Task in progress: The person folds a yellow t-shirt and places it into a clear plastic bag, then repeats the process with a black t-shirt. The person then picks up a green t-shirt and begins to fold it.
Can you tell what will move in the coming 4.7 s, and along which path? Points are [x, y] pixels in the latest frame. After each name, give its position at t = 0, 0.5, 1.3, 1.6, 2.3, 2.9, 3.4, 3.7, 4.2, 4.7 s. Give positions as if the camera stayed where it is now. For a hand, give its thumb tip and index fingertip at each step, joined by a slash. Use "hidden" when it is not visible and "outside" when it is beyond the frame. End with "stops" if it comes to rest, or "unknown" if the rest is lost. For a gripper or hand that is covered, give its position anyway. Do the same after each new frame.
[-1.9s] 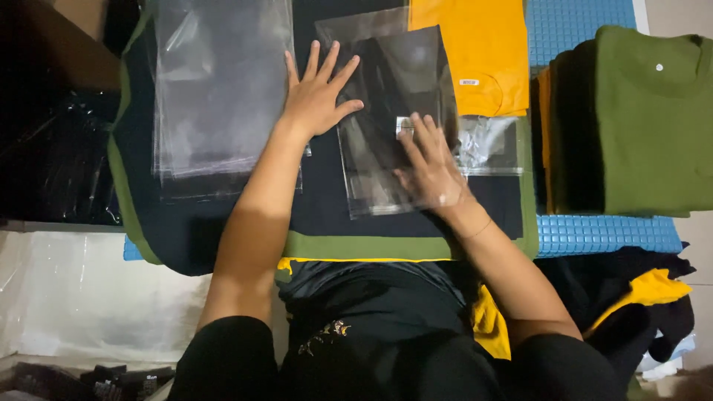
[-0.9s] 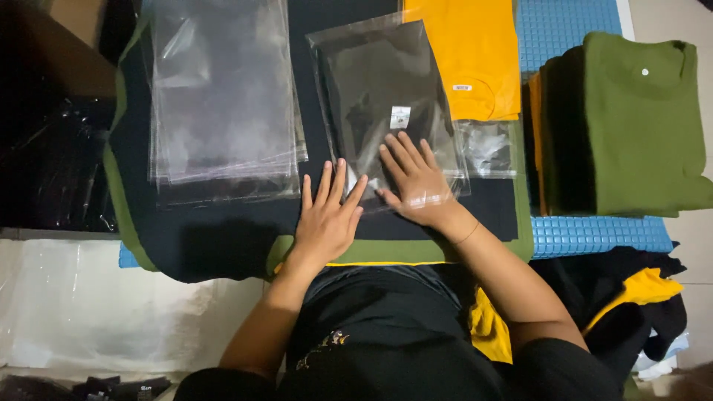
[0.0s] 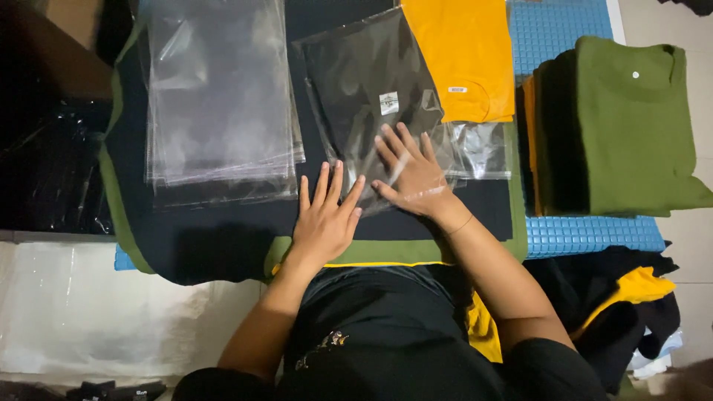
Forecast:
folded black t-shirt with white label: [369, 80] [373, 87] [376, 97] [388, 85] [453, 60] [458, 54] [450, 57] [450, 57] [452, 58] [448, 51]
clear plastic bag: [377, 113] [380, 124] [383, 139] [391, 126] [445, 94] [451, 87] [446, 87] [446, 87] [446, 90] [446, 83]
left hand: [360, 208]/[365, 178] [364, 215]/[344, 170] [338, 119]/[314, 79] [342, 105]/[327, 60] [412, 72]/[403, 40] [440, 63]/[441, 35] [452, 41]/[450, 11] [452, 41]/[449, 12] [407, 41]/[399, 19] [402, 57]/[386, 38]
right hand: [372, 187]/[377, 141] [400, 254]/[396, 207] [427, 95]/[435, 91] [446, 84]/[447, 81] [506, 69]/[521, 46] [487, 47]/[505, 19] [466, 29]/[471, 2] [465, 30]/[469, 4] [506, 36]/[518, 23] [499, 36]/[504, 17]

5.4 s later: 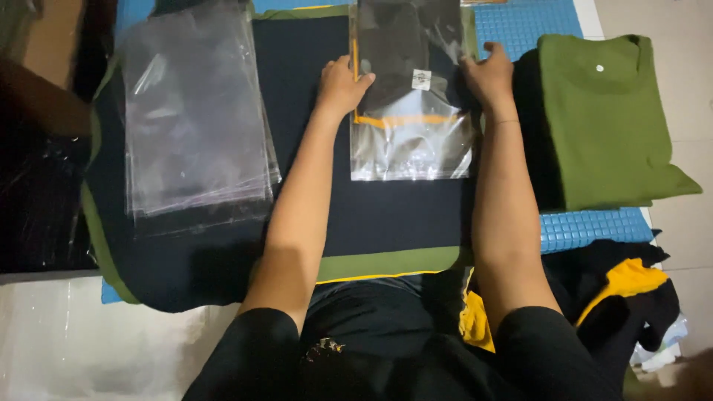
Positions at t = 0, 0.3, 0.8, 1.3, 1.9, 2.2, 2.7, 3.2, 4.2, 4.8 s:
folded black t-shirt with white label: [409, 59] [415, 62] [389, 61] stops
clear plastic bag: [411, 88] [418, 92] [389, 86] stops
folded green t-shirt: [606, 121] [606, 121] [606, 121] [606, 121] [606, 117] [567, 144] [549, 147] [442, 121] [358, 143] [350, 148]
left hand: [372, 74]/[355, 67] [371, 76]/[357, 78] [389, 62]/[380, 38] [485, 176]/[494, 163] [493, 164]/[496, 160] [476, 108]/[486, 130] [508, 151]/[506, 121] [382, 117]/[373, 82] [291, 156]/[300, 124] [293, 114]/[263, 84]
right hand: [462, 56]/[486, 44] [460, 59]/[483, 48] [494, 95]/[508, 75] [621, 204]/[622, 167] [634, 162]/[627, 143] [534, 204]/[530, 168] [603, 150]/[632, 156] [509, 137]/[527, 115] [400, 101]/[416, 104] [412, 97]/[436, 109]

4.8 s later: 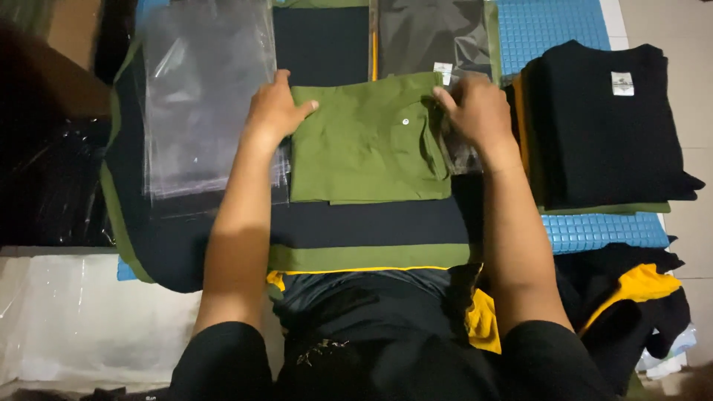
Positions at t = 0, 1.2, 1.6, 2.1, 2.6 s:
left hand: [315, 103]/[286, 72] [330, 76]/[313, 56] [333, 154]/[304, 153] [318, 144]/[308, 134] [315, 128]/[312, 120]
right hand: [435, 90]/[459, 104] [425, 112]/[441, 114] [397, 126]/[418, 116] [405, 143]/[422, 148] [414, 121]/[424, 114]

